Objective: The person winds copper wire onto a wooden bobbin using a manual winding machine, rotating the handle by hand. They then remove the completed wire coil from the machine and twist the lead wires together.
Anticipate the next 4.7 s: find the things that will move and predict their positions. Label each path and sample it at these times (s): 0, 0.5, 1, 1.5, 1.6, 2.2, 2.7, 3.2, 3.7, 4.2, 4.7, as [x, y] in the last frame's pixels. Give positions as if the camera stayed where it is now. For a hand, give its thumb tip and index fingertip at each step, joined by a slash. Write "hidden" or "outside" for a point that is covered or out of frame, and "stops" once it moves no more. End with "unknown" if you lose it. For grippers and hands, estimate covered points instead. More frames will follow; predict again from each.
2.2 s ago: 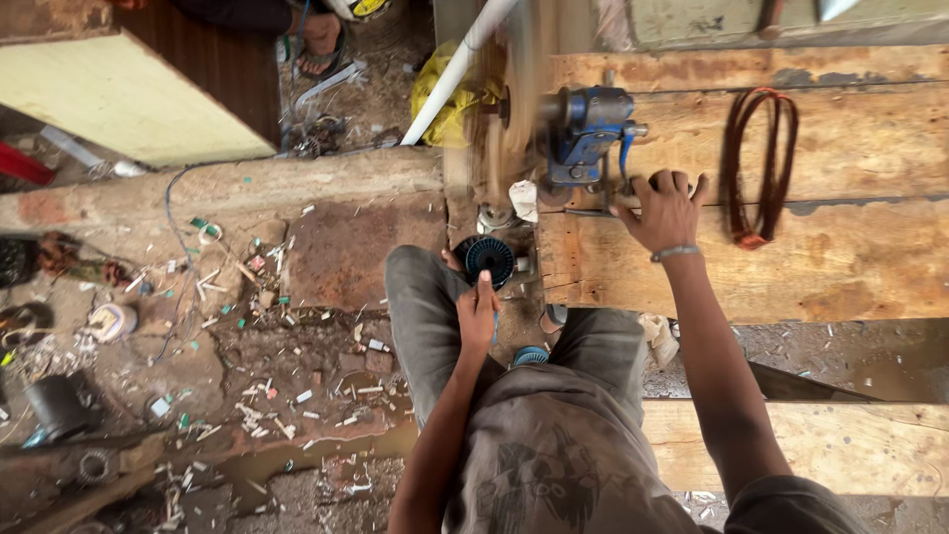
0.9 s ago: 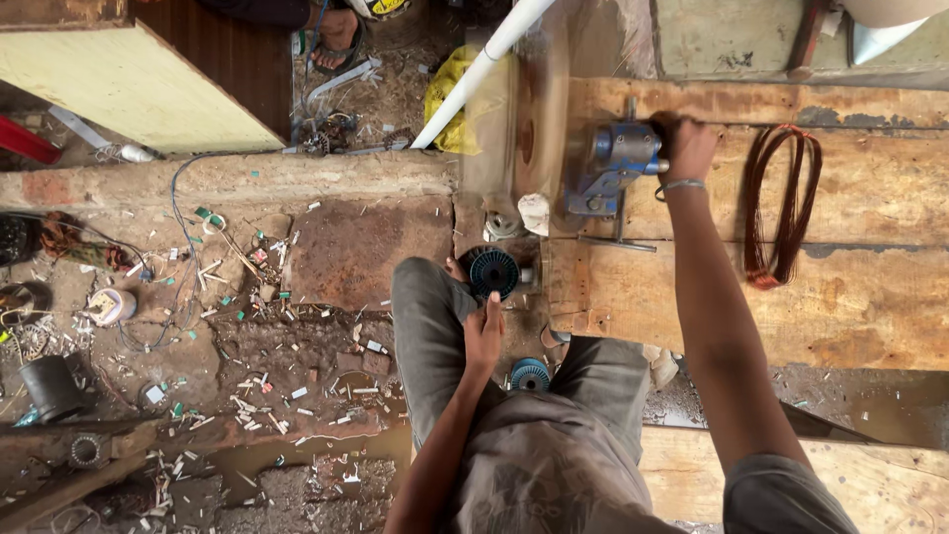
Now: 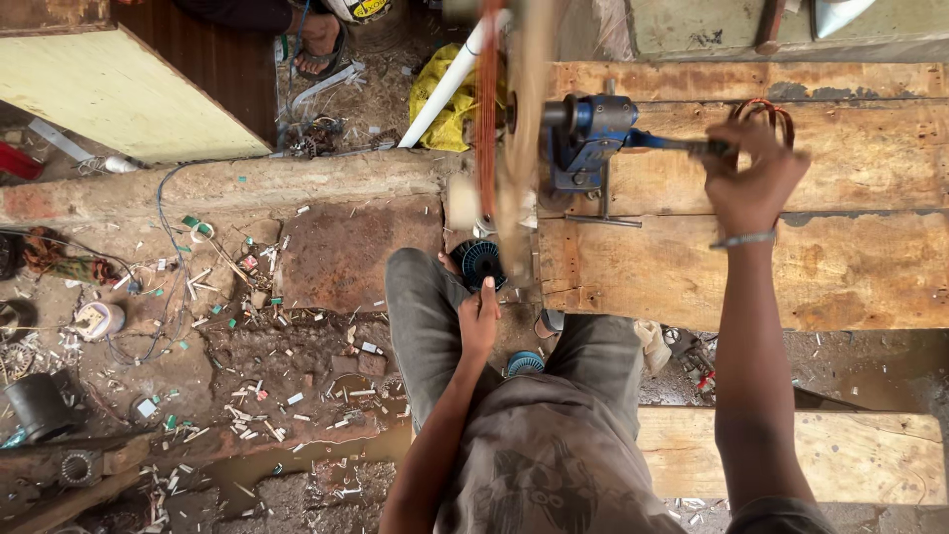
blue crank handle with black grip: [688, 145] [645, 73] [626, 185] [681, 163] [686, 136] [636, 105] [636, 206] [692, 106] [642, 108] [634, 209] [688, 123]
copper wire coil: [488, 104] [489, 142] [488, 120] [497, 147] [496, 148] [492, 149] [485, 118] stops
right hand: [708, 149]/[710, 136] [663, 71]/[660, 51] [631, 198]/[632, 188] [713, 163]/[703, 158] [722, 134]/[708, 123] [637, 103]/[639, 89] [654, 220]/[644, 210] [714, 99]/[707, 82] [640, 105]/[638, 95] [644, 225]/[642, 213] [712, 115]/[710, 104]

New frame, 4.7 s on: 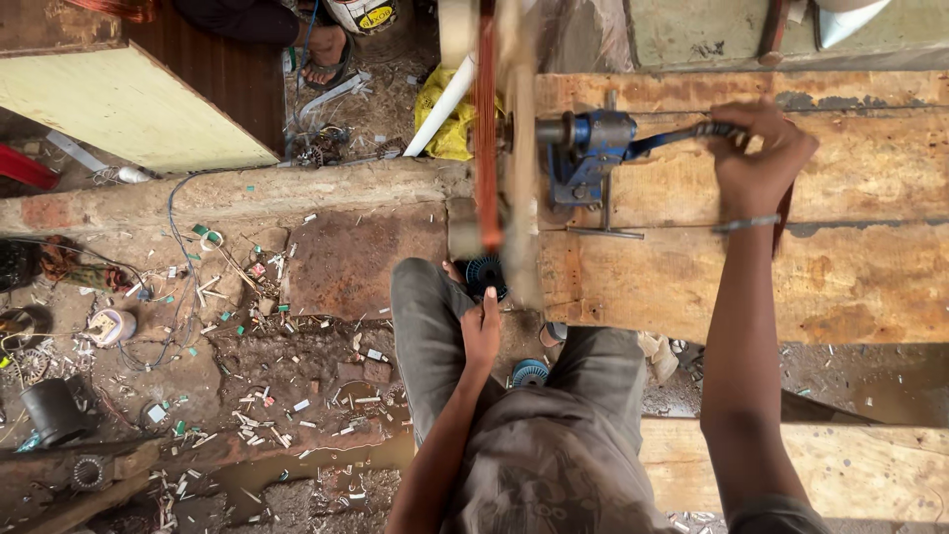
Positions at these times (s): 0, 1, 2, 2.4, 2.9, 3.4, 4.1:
blue crank handle with black grip: [691, 132] [637, 220] [642, 107] [631, 206] [684, 155] [647, 96] [665, 215]
copper wire coil: [486, 131] [490, 125] [489, 118] [488, 124] [485, 134] [498, 165] hidden
right hand: [716, 124]/[713, 113] [646, 232]/[647, 220] [646, 101]/[647, 93] [642, 213]/[634, 207] [715, 144]/[709, 135] [665, 97]/[659, 85] [674, 220]/[677, 215]

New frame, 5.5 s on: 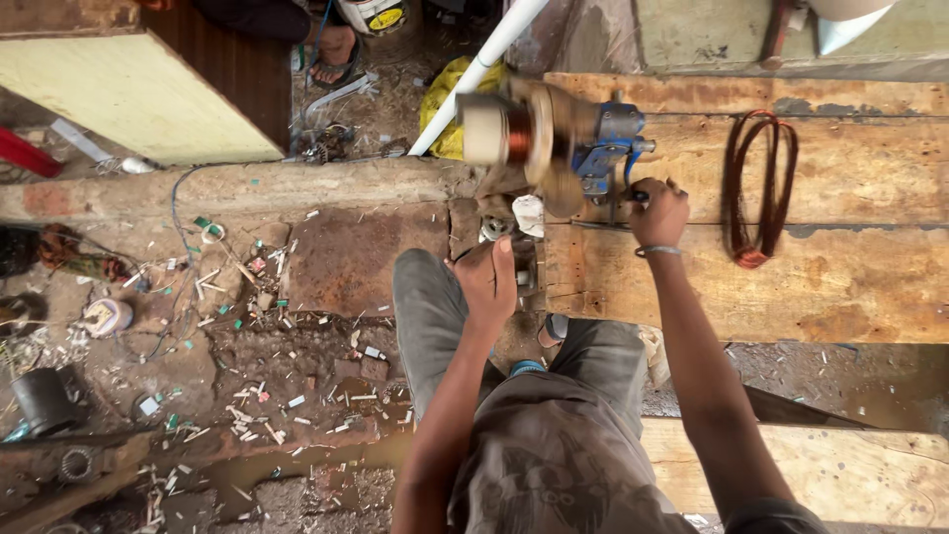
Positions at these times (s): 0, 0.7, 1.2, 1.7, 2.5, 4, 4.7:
blue crank handle with black grip: [632, 190] [649, 204] stops
wooden winding bobbin frame: [531, 133] [538, 115] hidden hidden hidden [542, 81] [527, 155]
copper wire coil: [517, 133] hidden hidden hidden hidden hidden [510, 155]
left hand: [502, 243]/[504, 263] [520, 127]/[523, 106] [493, 116]/[501, 88] [495, 116]/[504, 92] [468, 114]/[489, 90] [477, 101]/[475, 79] [461, 159]/[484, 205]

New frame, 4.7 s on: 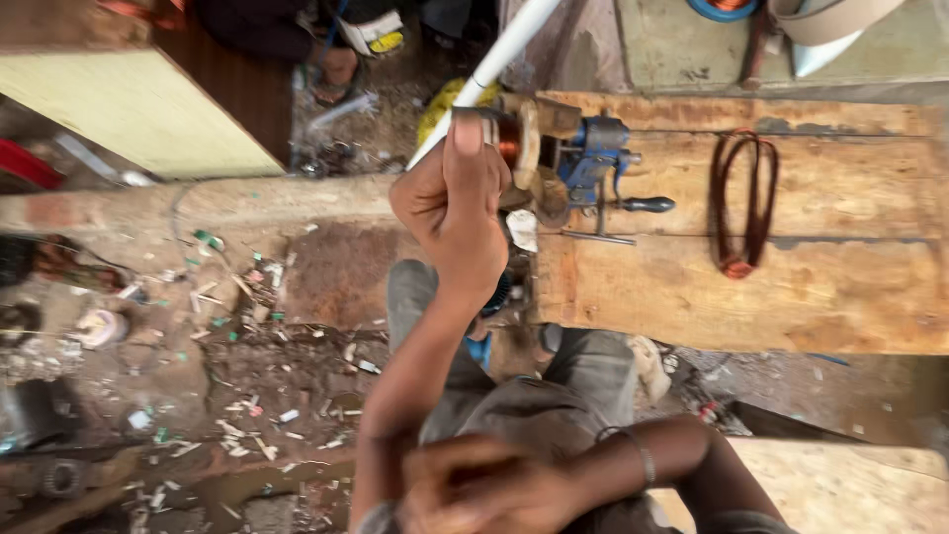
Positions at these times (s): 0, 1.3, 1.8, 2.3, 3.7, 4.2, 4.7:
wooden winding bobbin frame: [525, 148] [525, 148] [518, 139] [525, 103] [523, 62] stops
copper wire coil: [509, 148] [509, 148] [497, 140] [497, 104] [476, 111] [472, 105] [413, 182]
left hand: [455, 151]/[476, 197] [486, 170]/[489, 174] [487, 55]/[488, 94] [522, 47]/[518, 74] outside/[474, 38] outside/[474, 27] [369, 141]/[391, 182]
right hand: [471, 479]/[479, 492] [519, 257]/[521, 254] [462, 233]/[502, 160] [458, 206]/[488, 130] [482, 186]/[462, 189] [470, 178]/[458, 174] [490, 208]/[486, 199]

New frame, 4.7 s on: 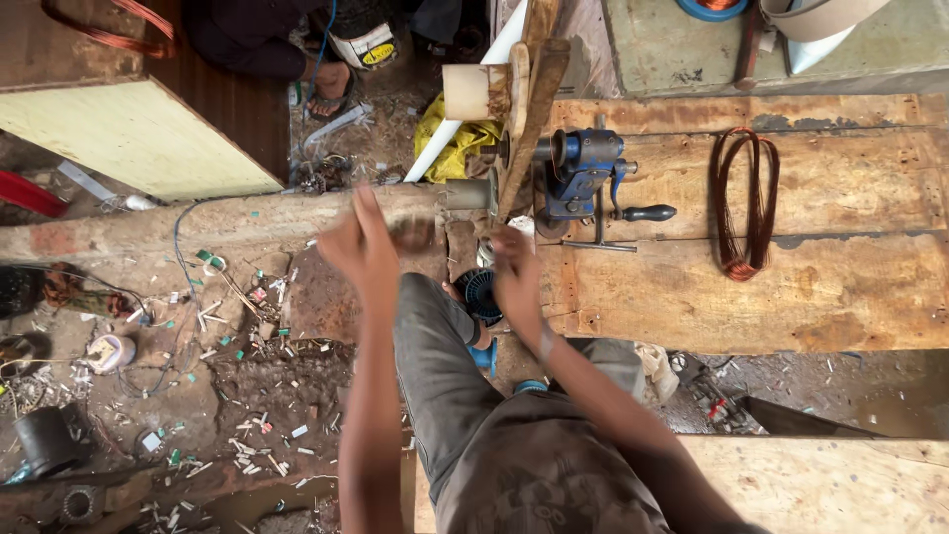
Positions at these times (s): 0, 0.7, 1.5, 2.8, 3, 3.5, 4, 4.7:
wooden winding bobbin frame: [519, 111] [519, 111] [519, 111] [519, 111] [519, 111] [519, 111] [519, 111] [514, 133]
copper wire coil: [415, 237] [526, 304] [546, 329] [537, 316] [542, 319] [585, 297] [744, 177] [744, 188]
left hand: [369, 190]/[392, 227] [519, 285]/[518, 281] [531, 286]/[534, 279] [517, 305]/[525, 298] [516, 305]/[522, 298] [426, 241]/[458, 190] [449, 216]/[438, 176] [480, 290]/[495, 304]
right hand: [492, 241]/[488, 232] [538, 280]/[538, 260] [549, 267]/[553, 272] [541, 320]/[546, 309] [549, 302]/[552, 325] [742, 342]/[725, 332] [721, 228]/[729, 214] [621, 208]/[615, 170]

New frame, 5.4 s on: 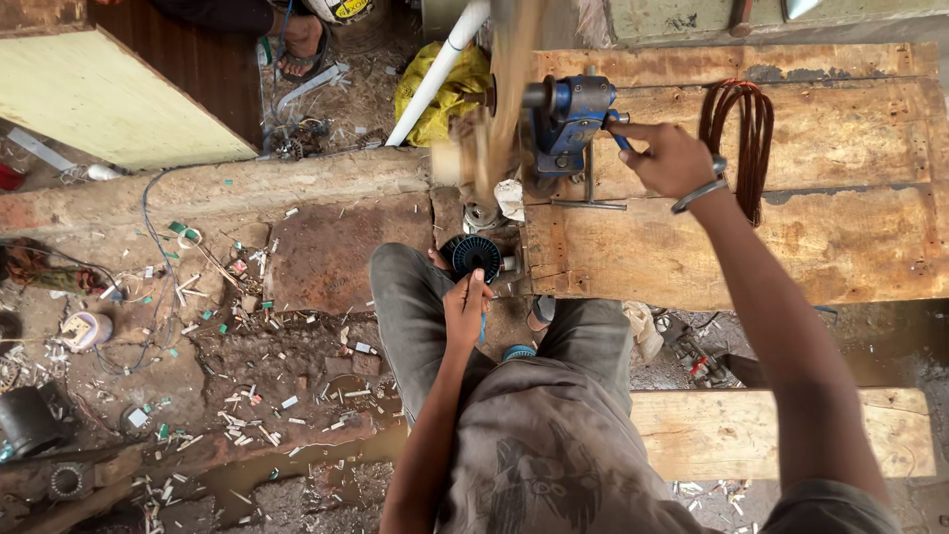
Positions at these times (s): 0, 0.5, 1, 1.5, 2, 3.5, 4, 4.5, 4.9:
blue crank handle with black grip: [652, 151] [663, 91] [636, 50] [627, 122] [618, 185] [606, 154] [654, 168] [653, 39] [629, 117]
right hand: [624, 148]/[617, 122] [674, 33]/[665, 42] [654, 32]/[649, 20] [620, 125]/[618, 103] [630, 200]/[632, 186] [623, 155]/[625, 155] [673, 170]/[672, 166] [670, 47]/[671, 24] [629, 116]/[623, 103]

